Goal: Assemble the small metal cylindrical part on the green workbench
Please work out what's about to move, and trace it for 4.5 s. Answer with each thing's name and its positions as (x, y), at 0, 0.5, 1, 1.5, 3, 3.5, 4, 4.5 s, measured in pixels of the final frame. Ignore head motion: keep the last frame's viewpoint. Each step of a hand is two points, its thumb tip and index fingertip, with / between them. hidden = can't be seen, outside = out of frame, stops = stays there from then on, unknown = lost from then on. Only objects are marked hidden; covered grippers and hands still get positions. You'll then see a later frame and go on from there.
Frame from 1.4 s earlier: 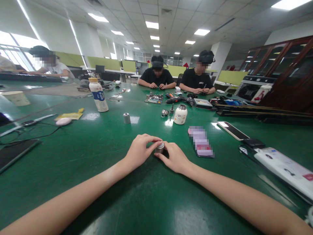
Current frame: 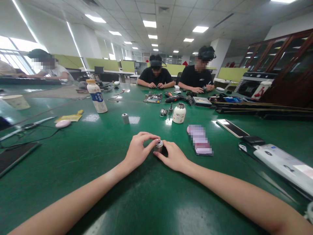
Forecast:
left hand: (158, 140)/(159, 139) (158, 142)/(162, 140) (156, 136)/(158, 136) (149, 137)/(151, 136) (150, 138)/(150, 137) (157, 140)/(158, 138) (159, 142)/(164, 140) (159, 143)/(164, 138)

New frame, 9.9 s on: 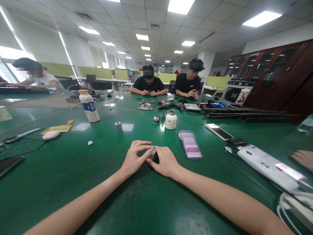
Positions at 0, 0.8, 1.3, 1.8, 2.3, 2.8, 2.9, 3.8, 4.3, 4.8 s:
left hand: (152, 149)/(154, 149) (143, 149)/(142, 149) (152, 149)/(153, 147) (145, 141)/(146, 139) (146, 143)/(147, 141) (152, 148)/(153, 147) (153, 148)/(155, 147) (152, 149)/(155, 147) (150, 146)/(152, 145) (143, 143)/(143, 142)

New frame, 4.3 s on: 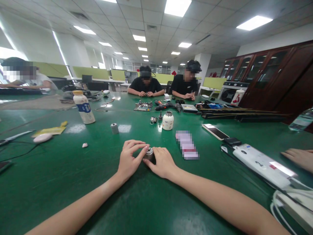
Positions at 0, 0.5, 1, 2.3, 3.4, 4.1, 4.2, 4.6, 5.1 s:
left hand: (146, 147)/(148, 146) (139, 144)/(140, 143) (149, 150)/(150, 148) (136, 145)/(136, 145) (135, 142)/(135, 141) (148, 149)/(151, 147) (149, 149)/(152, 147) (149, 148)/(151, 147) (137, 143)/(137, 143)

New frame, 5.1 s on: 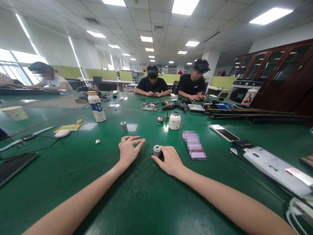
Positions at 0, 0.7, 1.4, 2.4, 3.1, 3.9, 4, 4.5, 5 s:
left hand: (145, 141)/(145, 141) (155, 146)/(161, 143) (144, 144)/(145, 144) (159, 146)/(160, 147) (153, 143)/(155, 142) (170, 181)/(178, 171) unknown

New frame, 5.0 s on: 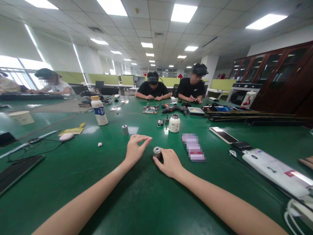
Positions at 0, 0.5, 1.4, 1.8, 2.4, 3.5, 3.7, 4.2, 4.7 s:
left hand: (151, 141)/(152, 142) (155, 146)/(156, 146) (158, 156)/(158, 145) (158, 156)/(159, 147) (160, 157)/(159, 146) (160, 157)/(159, 146) (159, 157)/(159, 149) stops
right hand: (155, 158)/(157, 156) (155, 158)/(157, 156) (160, 156)/(155, 145) (158, 150)/(157, 148) (163, 142)/(162, 144) (165, 143)/(163, 142) (159, 146)/(156, 146) (159, 147)/(155, 146) (157, 150)/(159, 144)

